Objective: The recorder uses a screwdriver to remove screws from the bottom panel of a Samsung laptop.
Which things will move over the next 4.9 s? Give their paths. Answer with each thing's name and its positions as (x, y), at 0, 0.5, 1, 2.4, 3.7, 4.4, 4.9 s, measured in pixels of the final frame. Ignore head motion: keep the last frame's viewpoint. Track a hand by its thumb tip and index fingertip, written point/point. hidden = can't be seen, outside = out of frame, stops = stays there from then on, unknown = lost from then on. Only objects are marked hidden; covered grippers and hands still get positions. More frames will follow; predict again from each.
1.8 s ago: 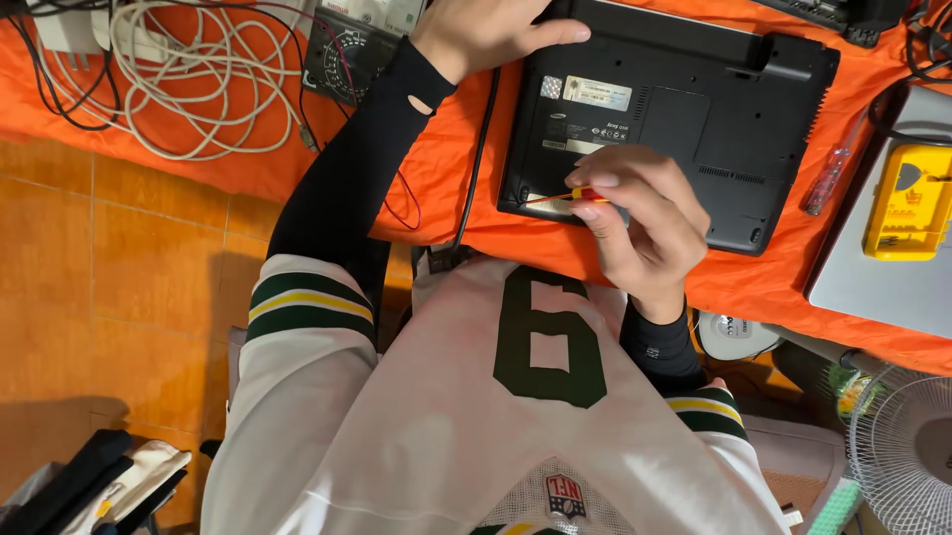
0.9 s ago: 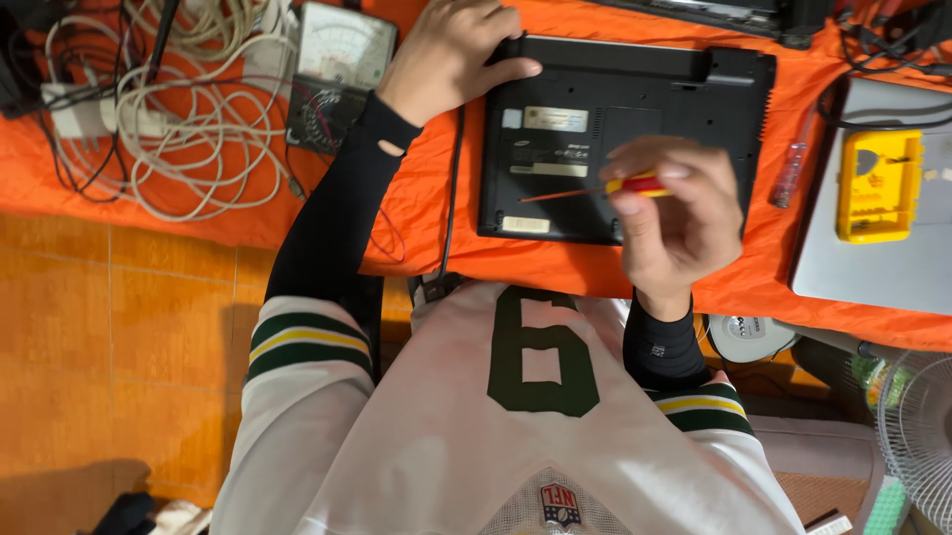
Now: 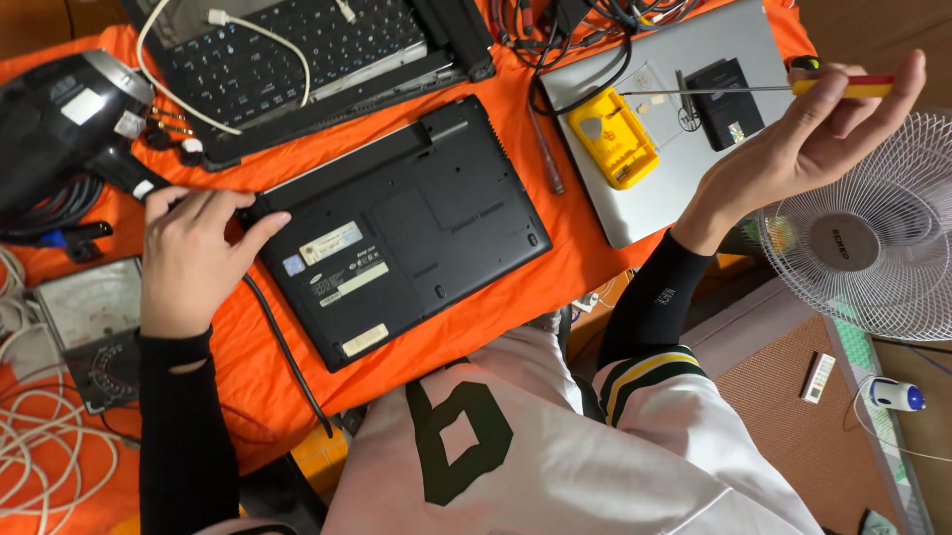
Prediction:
red and yellow screwdriver: (788, 88) (747, 97) (748, 96) (730, 148) (707, 162) (563, 220) (508, 269)
left hand: (283, 218)/(242, 216) (285, 220)/(245, 209) (286, 217)/(247, 207) (264, 255)/(222, 246) (252, 237)/(242, 212) (289, 239)/(258, 200) unknown
right hand: (834, 84)/(910, 73) (788, 91)/(844, 76) (788, 95)/(843, 83) (760, 150)/(738, 162) (760, 174)/(733, 172) (593, 212)/(641, 183) (525, 270)/(570, 234)

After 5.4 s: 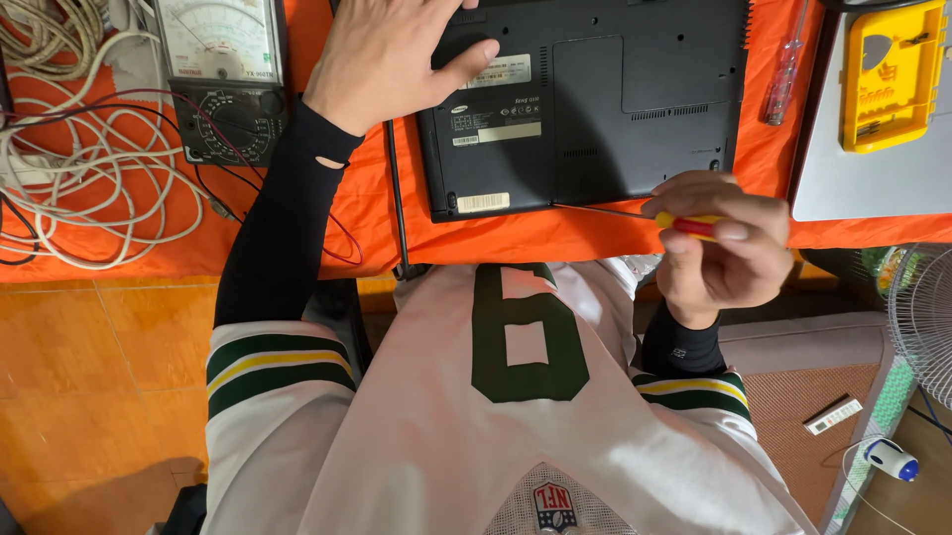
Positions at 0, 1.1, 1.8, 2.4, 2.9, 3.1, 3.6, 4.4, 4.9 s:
red and yellow screwdriver: (660, 220) (604, 257) (606, 275) (611, 261) (609, 259) (615, 261) (621, 252) stops
left hand: (475, 53)/(453, 6) (494, 57)/(460, 9) (498, 58)/(466, 6) (500, 55)/outside (501, 57)/outside (502, 58)/outside (499, 55)/outside (498, 51)/outside (495, 48)/outside
right hand: (672, 241)/(728, 222) (587, 270)/(589, 274) (585, 285)/(584, 285) (597, 265)/(598, 262) (594, 263)/(605, 253) (582, 276)/(597, 267) (598, 268)/(601, 262) (588, 272)/(599, 260) (599, 265)/(607, 257)

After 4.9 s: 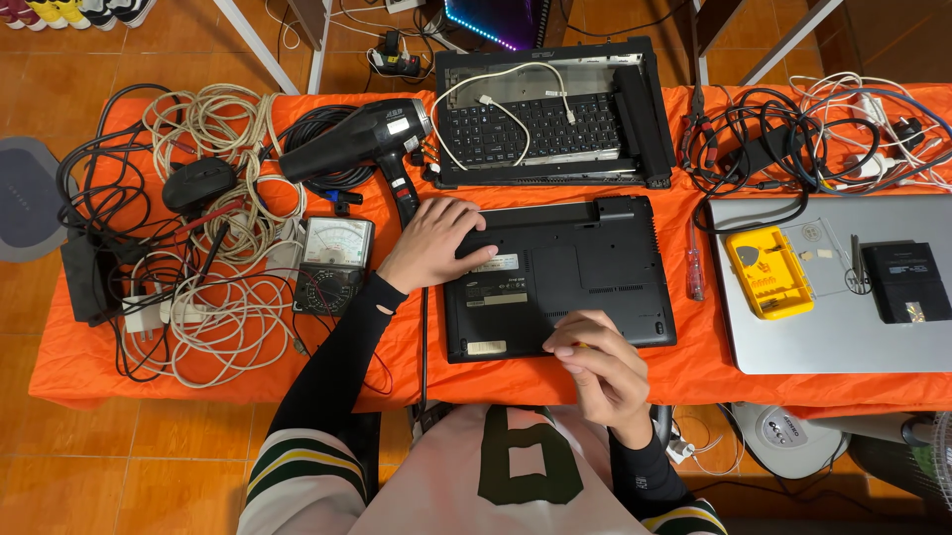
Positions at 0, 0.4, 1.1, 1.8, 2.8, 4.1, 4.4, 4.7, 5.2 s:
right hand: (559, 360)/(559, 348) (543, 373)/(548, 364) (542, 377)/(547, 364) (540, 374)/(547, 366) (556, 359)/(554, 347) (558, 358)/(559, 343) (547, 361)/(557, 352) (563, 361)/(560, 346) (560, 357)/(562, 348)

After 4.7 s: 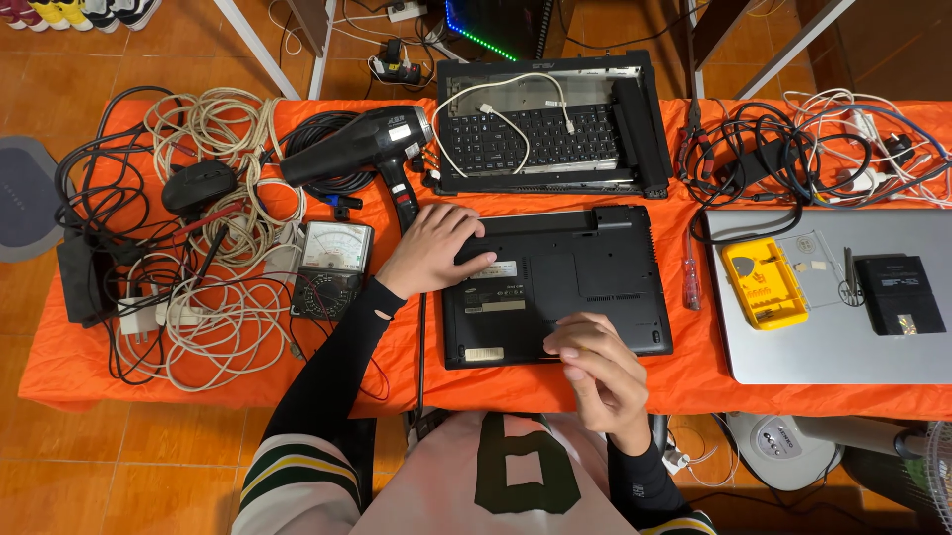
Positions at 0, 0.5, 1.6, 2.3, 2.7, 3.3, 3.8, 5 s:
right hand: (563, 366)/(560, 350) (560, 362)/(562, 353) (550, 370)/(560, 365) (558, 371)/(559, 359) (550, 373)/(557, 366) (546, 379)/(557, 372) (562, 368)/(560, 357) (551, 380)/(554, 372)

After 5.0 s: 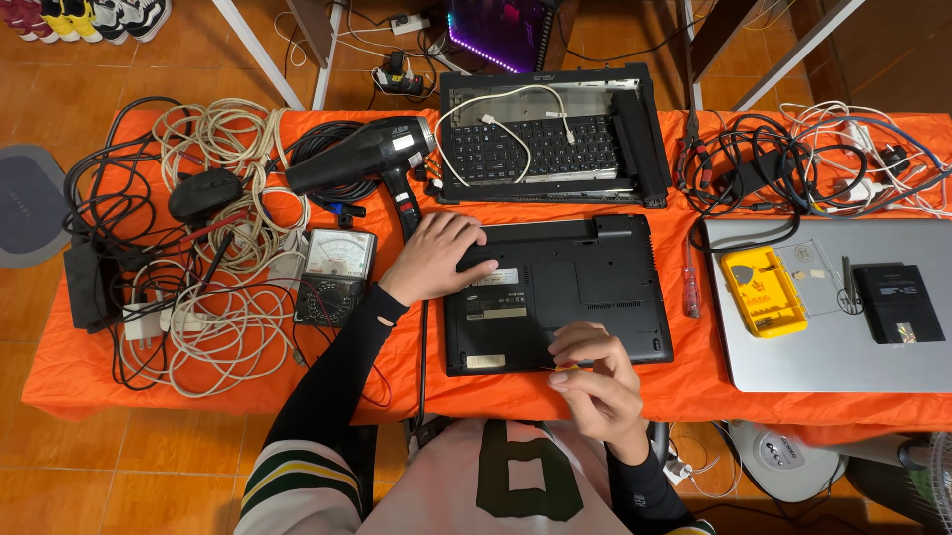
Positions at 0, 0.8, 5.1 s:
red and yellow screwdriver: (564, 367) (573, 361) (584, 356)
right hand: (550, 386)/(554, 377) (560, 372)/(559, 362) (589, 359)/(591, 349)

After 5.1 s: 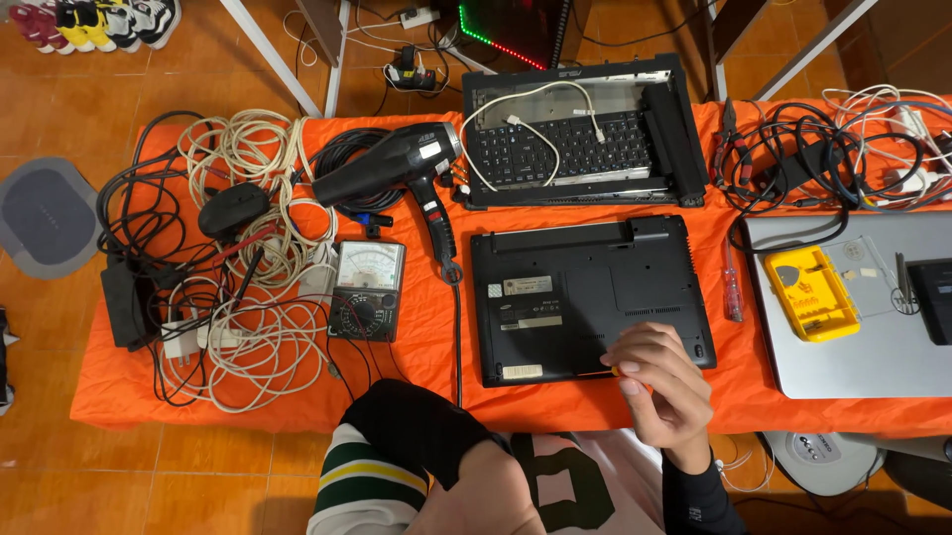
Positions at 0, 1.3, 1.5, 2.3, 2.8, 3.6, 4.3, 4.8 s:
red and yellow screwdriver: (616, 370) (577, 374) (575, 380) (573, 392) (589, 392) (578, 390) (586, 391) (591, 390)
right hand: (621, 373)/(623, 362) (576, 376)/(574, 370) (571, 378)/(569, 371) (555, 408)/(561, 386) (581, 396)/(579, 382) (567, 404)/(570, 398) (570, 417)/(572, 405) (577, 408)/(578, 401)

